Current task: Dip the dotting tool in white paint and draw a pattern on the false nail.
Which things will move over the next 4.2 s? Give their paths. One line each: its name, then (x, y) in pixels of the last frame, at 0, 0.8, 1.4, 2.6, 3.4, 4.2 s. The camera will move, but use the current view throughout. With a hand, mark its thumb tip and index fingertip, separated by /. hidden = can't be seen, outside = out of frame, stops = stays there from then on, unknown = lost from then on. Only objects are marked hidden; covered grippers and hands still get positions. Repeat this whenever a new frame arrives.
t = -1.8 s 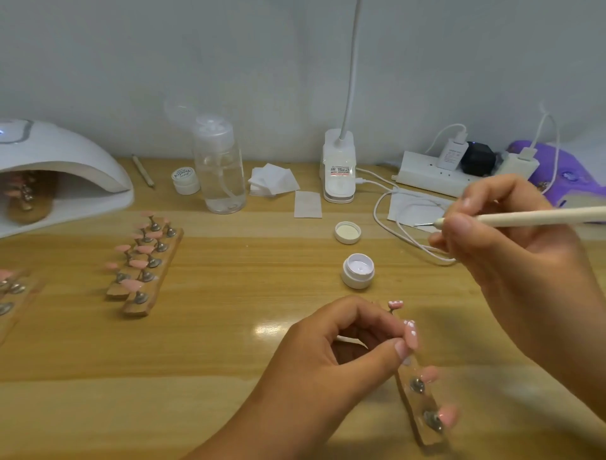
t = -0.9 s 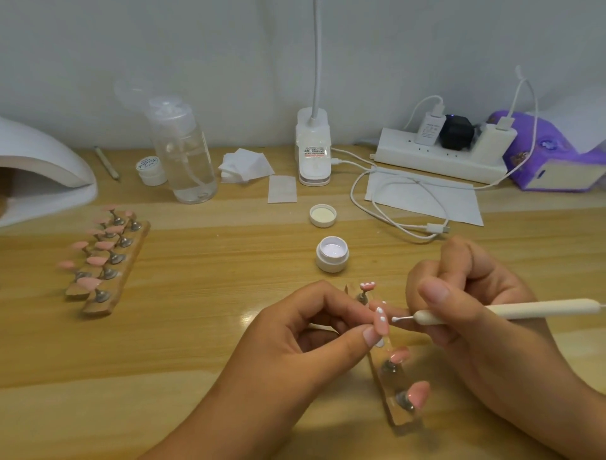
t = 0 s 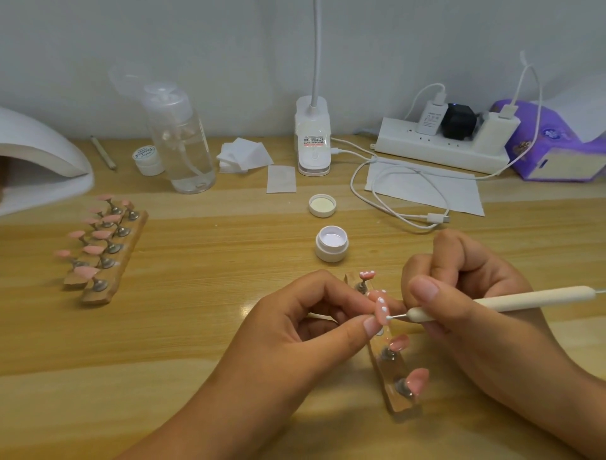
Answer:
cream dotting tool: (502, 304) (502, 303) (501, 304) (502, 302) (490, 246) (490, 249)
pink false nail on metal stand: (381, 312) (381, 313) (382, 313) (380, 310) (388, 316) (386, 325)
left hand: (390, 332)/(385, 322) (390, 336)/(384, 324) (389, 333)/(382, 321) (389, 333)/(385, 321) (403, 325)/(395, 318) (429, 378)/(405, 319)
right hand: (420, 284)/(451, 296) (422, 283)/(449, 295) (421, 282)/(449, 295) (415, 289)/(454, 300) (436, 209)/(457, 231) (432, 208)/(451, 243)

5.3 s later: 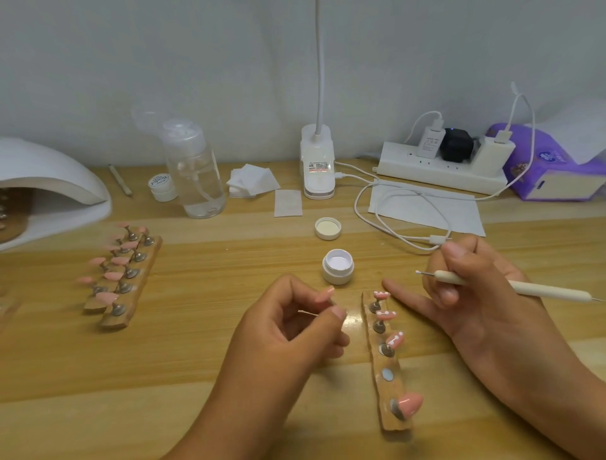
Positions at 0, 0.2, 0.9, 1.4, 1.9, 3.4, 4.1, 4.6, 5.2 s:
cream dotting tool: (511, 286) (503, 295) (398, 203) (374, 215) (396, 207) (479, 297) (477, 294) (477, 297) (472, 298)
pink false nail on metal stand: (324, 297) (322, 289) (333, 280) (325, 273) (321, 272) (375, 329) stops
left hand: (348, 317)/(338, 314) (345, 307)/(338, 303) (345, 305)/(342, 294) (340, 297)/(336, 279) (326, 294)/(335, 270) (384, 346)/(379, 335) stops
right hand: (442, 253)/(456, 278) (437, 270)/(448, 289) (347, 221)/(349, 226) (337, 237)/(336, 243) (350, 226)/(344, 226) (409, 282)/(438, 298) (419, 271)/(432, 294) (407, 276)/(439, 298) (407, 279)/(433, 300)

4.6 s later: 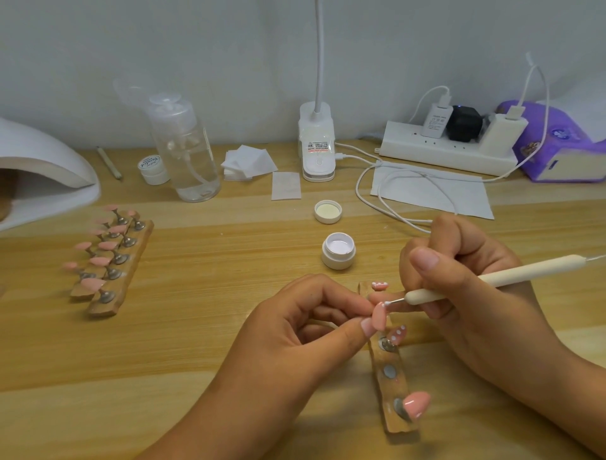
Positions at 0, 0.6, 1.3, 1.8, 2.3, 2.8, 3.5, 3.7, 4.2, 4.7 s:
cream dotting tool: (496, 279) (490, 280) (491, 280) (490, 281) (488, 281) (489, 279) (404, 160) (379, 182) (367, 194) (392, 179)
pink false nail on metal stand: (379, 317) (379, 317) (379, 317) (380, 317) (379, 317) (380, 318) (368, 307) stops
left hand: (391, 335)/(384, 324) (387, 333)/(382, 325) (386, 334)/(383, 324) (388, 335)/(383, 326) (389, 334)/(385, 326) (390, 337)/(384, 329) (386, 321)/(379, 318) (384, 320)/(378, 315) (385, 321)/(379, 316) (380, 315)/(380, 312)
right hand: (417, 256)/(451, 281) (416, 260)/(444, 283) (416, 260)/(447, 283) (416, 258)/(444, 281) (414, 260)/(444, 280) (421, 263)/(447, 283) (359, 179)/(351, 188) (344, 206)/(339, 214) (335, 216)/(331, 225) (351, 201)/(343, 209)

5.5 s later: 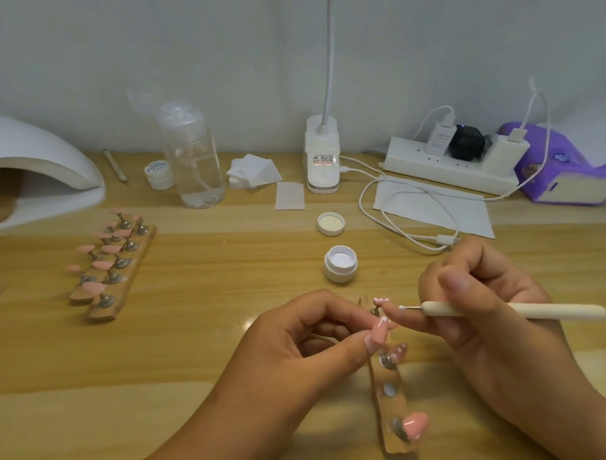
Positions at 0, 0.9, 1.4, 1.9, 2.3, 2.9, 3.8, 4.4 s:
cream dotting tool: (516, 311) (504, 326) (507, 326) (503, 327) (503, 328) (501, 328) (503, 328) (532, 259)
left hand: (393, 353)/(387, 339) (399, 361)/(388, 347) (397, 360)/(389, 348) (399, 363)/(390, 351) (400, 363)/(389, 348) (399, 361)/(390, 349) (401, 364)/(392, 350) (387, 342)/(383, 331)
right hand: (450, 288)/(458, 300) (432, 299)/(457, 314) (438, 300)/(461, 316) (432, 302)/(458, 315) (437, 303)/(459, 316) (436, 299)/(456, 316) (437, 300)/(459, 315) (461, 240)/(496, 265)

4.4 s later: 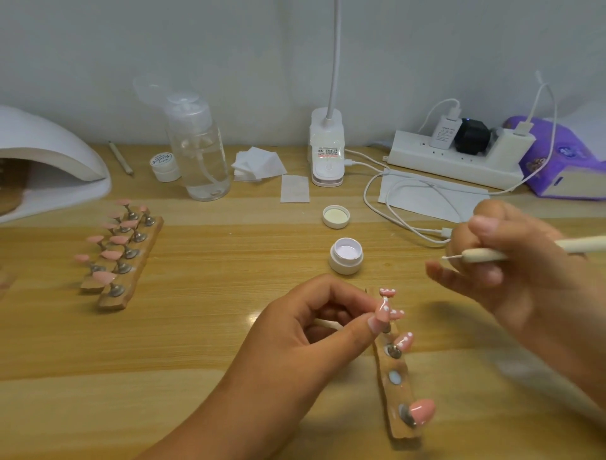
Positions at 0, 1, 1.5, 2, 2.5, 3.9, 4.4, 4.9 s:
cream dotting tool: (540, 249) (407, 194) (385, 209) (390, 207) (488, 239) (476, 282) stops
pink false nail on metal stand: (383, 311) (330, 263) (332, 267) (333, 267) (346, 278) (372, 296) stops
left hand: (396, 329)/(391, 319) (338, 274)/(341, 265) (340, 277)/(343, 266) (340, 281)/(345, 266) (367, 289)/(360, 283) (383, 318)/(380, 305) stops
right hand: (469, 231)/(503, 255) (357, 204)/(352, 222) (346, 224)/(340, 238) (348, 221)/(341, 235) (425, 226)/(444, 233) (406, 267)/(443, 283) stops

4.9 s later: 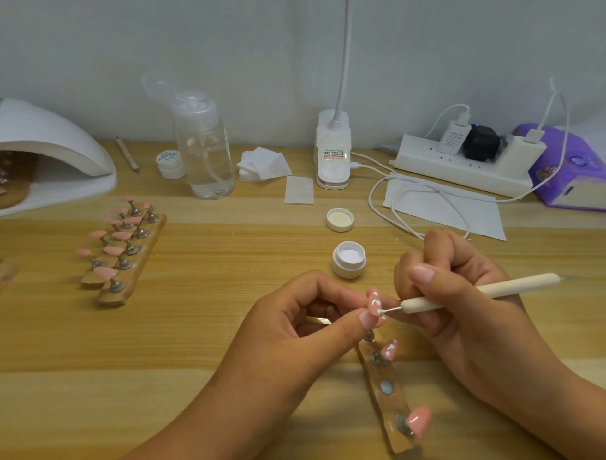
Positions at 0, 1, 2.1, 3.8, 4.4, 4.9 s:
cream dotting tool: (481, 292) (481, 294) (479, 257) (474, 222) (393, 194) (380, 208)
pink false nail on metal stand: (374, 304) (374, 305) (362, 327) (392, 387) stops
large pink false nail on metal stand: (415, 422) (415, 422) (415, 422) (382, 337) (333, 274) (327, 269)
left hand: (386, 324)/(381, 313) (387, 329)/(383, 317) (391, 364)/(380, 337) (525, 352)/(482, 331) (341, 299)/(333, 303) (342, 300)/(340, 290)
right hand: (414, 276)/(449, 293) (411, 276)/(448, 292) (427, 221)/(452, 251) (435, 225)/(404, 215) (356, 202)/(352, 217) (349, 217)/(345, 233)

